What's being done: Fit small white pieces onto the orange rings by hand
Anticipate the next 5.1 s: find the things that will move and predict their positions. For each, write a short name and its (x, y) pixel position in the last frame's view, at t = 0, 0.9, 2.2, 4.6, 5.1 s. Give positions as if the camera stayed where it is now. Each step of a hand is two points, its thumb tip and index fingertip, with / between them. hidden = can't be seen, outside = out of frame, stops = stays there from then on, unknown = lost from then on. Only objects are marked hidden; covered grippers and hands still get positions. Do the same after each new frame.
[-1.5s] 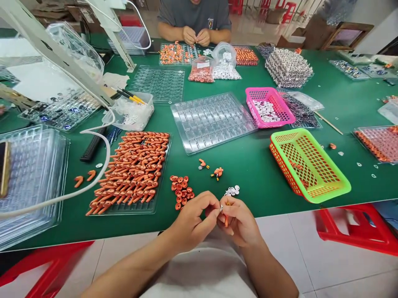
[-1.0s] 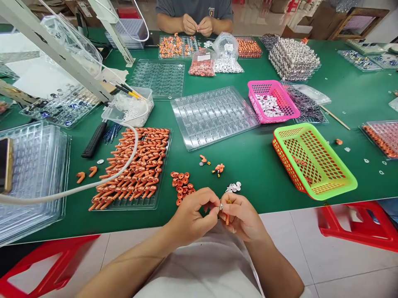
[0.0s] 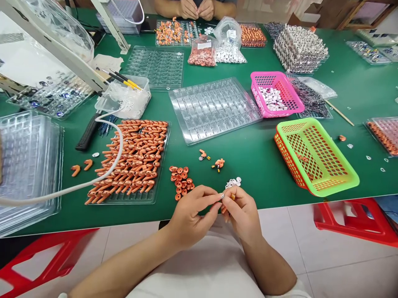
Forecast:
orange earbud shell with white disc: (226, 207) (226, 202) (225, 203) (223, 220) (240, 229)
left hand: (217, 202)/(228, 199) (214, 198)/(219, 201) (213, 199)/(218, 202) (115, 93)/(108, 89) (140, 143)/(141, 142)
right hand: (223, 195)/(225, 204) (221, 195)/(223, 202) (221, 196)/(223, 203) (215, 224)/(221, 225) (233, 231)/(238, 233)

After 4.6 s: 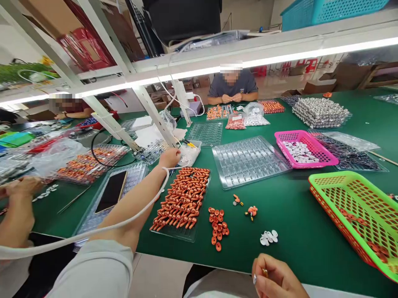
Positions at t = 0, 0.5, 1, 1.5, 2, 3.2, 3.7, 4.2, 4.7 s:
orange earbud shell with white disc: (261, 276) (281, 292) (274, 284) (276, 288) (278, 266) (259, 250) (260, 252) (261, 255) (262, 258)
left hand: (185, 152)/(182, 150) (195, 185)/(194, 184) (255, 244)/(257, 236) (263, 238)/(263, 240) (257, 242)/(263, 239) (252, 248)/(257, 247) (263, 269)/(261, 266) (254, 261)/(260, 257) (255, 252)/(265, 254)
right hand: (253, 275)/(259, 285) (273, 291)/outside (270, 288)/(274, 295) (273, 289)/(278, 296) (275, 265)/(276, 271) (257, 251)/(261, 260) unknown

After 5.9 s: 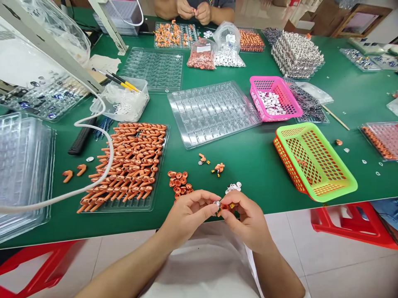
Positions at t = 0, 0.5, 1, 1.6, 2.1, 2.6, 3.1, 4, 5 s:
orange earbud shell with white disc: (224, 208) (221, 208) (219, 207) (222, 209) (210, 227) (202, 237) (208, 226) (215, 219) (228, 205)
round orange ring cap: hidden hidden hidden hidden hidden (175, 204) (175, 205) (201, 210) (217, 202)
left hand: (221, 208)/(221, 202) (217, 206)/(215, 204) (214, 204)/(214, 204) (218, 208)/(218, 208) (211, 233)/(202, 222) (196, 239)/(192, 240) (174, 204)/(175, 206) (210, 198)/(214, 201) (217, 205)/(222, 200)
right hand: (223, 212)/(222, 210) (221, 213)/(219, 210) (218, 211)/(218, 205) (219, 214)/(217, 208) (213, 231)/(207, 232) (206, 237)/(203, 241) (214, 225)/(208, 231) (220, 222)/(211, 222) (232, 206)/(228, 210)

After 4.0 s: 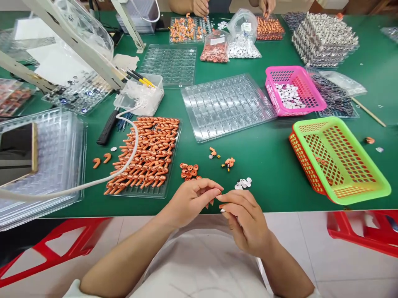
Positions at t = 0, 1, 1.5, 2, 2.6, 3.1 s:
orange earbud shell with white disc: (224, 211) (238, 199) (238, 200) (235, 200) stops
round orange ring cap: (211, 201) (226, 194) stops
left hand: (220, 190)/(223, 194) (226, 198)/(232, 193) (226, 200)/(235, 194) stops
right hand: (229, 214)/(220, 212) (242, 199)/(238, 203) (235, 199)/(236, 203) (235, 198)/(234, 201) stops

